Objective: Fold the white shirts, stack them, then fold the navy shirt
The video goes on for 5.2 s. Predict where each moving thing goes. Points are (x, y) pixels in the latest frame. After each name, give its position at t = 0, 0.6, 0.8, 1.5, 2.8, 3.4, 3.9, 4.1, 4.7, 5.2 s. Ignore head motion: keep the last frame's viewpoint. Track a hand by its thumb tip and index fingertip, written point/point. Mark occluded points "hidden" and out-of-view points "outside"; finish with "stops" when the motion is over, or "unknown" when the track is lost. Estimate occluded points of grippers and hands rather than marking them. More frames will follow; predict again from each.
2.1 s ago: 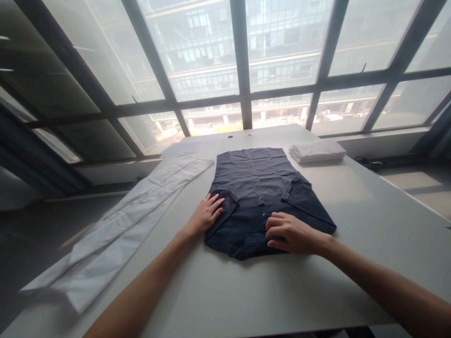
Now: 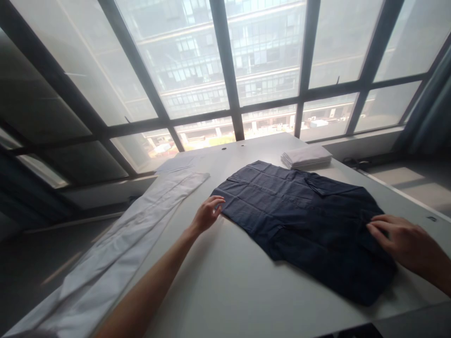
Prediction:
navy shirt: (300, 216) (297, 216) (286, 220) (266, 220) (266, 222) (263, 212) (260, 203) (259, 203) stops
left hand: (222, 205)/(228, 203) (225, 208)/(227, 198) (218, 218)/(219, 206) (205, 248)/(200, 231) (176, 266)/(184, 260) (177, 235)/(180, 229) (200, 210)/(197, 201) (200, 212)/(196, 204) (217, 217)/(224, 211) (252, 239)/(256, 221)
right hand: (369, 228)/(367, 229) (357, 244)/(354, 228) (354, 242)/(348, 227) (331, 217)/(322, 206) (356, 262)/(348, 263) (350, 235)/(345, 236) (327, 206)/(326, 205) (327, 205)/(325, 204) (321, 206)/(319, 201) (259, 248)/(252, 222)

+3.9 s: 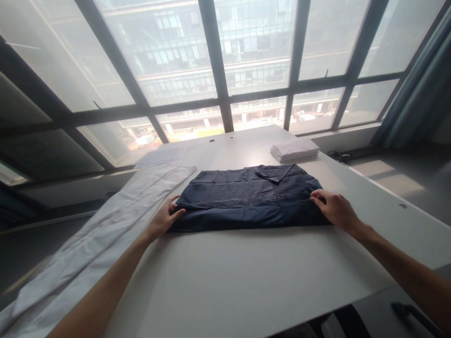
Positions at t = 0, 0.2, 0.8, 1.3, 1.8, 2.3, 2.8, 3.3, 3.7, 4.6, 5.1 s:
left hand: (184, 207)/(181, 197) (184, 209)/(180, 200) (203, 213)/(210, 207) (239, 234)/(244, 215) unknown
right hand: (313, 198)/(311, 197) (313, 197)/(311, 196) (307, 198)/(306, 193) (247, 242)/(240, 217) (262, 207)/(251, 199) (326, 190)/(308, 188) (259, 192)/(243, 200) (256, 195)/(244, 201) (257, 195)/(246, 200) (243, 228)/(236, 215) (242, 220)/(234, 214)

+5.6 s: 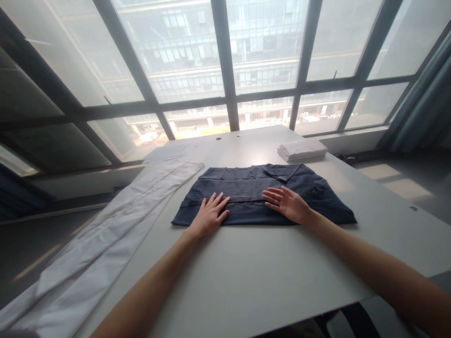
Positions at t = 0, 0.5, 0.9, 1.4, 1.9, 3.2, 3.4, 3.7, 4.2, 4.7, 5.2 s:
navy shirt: (259, 194) (259, 194) (261, 194) (259, 203) (257, 205) (257, 205) (258, 210) stops
left hand: (228, 211)/(230, 198) (227, 209)/(227, 195) (211, 204)/(210, 193) (204, 212)/(200, 199) (209, 179)/(209, 175) (194, 181)/(196, 180) (193, 194)/(196, 193) (193, 207)/(198, 206) (259, 190)/(260, 184) (265, 196)/(262, 186) (264, 195)/(263, 187)
right hand: (280, 187)/(270, 190) (327, 189)/(314, 187) (312, 209)/(304, 194) (315, 205)/(306, 192) (292, 169)/(288, 167) (305, 170)/(302, 171) (311, 179)/(308, 180) (312, 189)/(311, 190) (269, 166)/(258, 168) (292, 169)/(282, 168) (318, 170)/(306, 166)

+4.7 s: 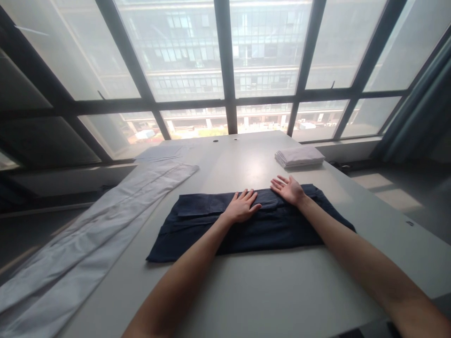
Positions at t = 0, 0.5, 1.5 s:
left hand: (261, 205)/(258, 193) (260, 204)/(259, 194) (199, 202)/(200, 194)
right hand: (290, 177)/(280, 175) (316, 179)/(304, 174) (316, 178)/(303, 174)

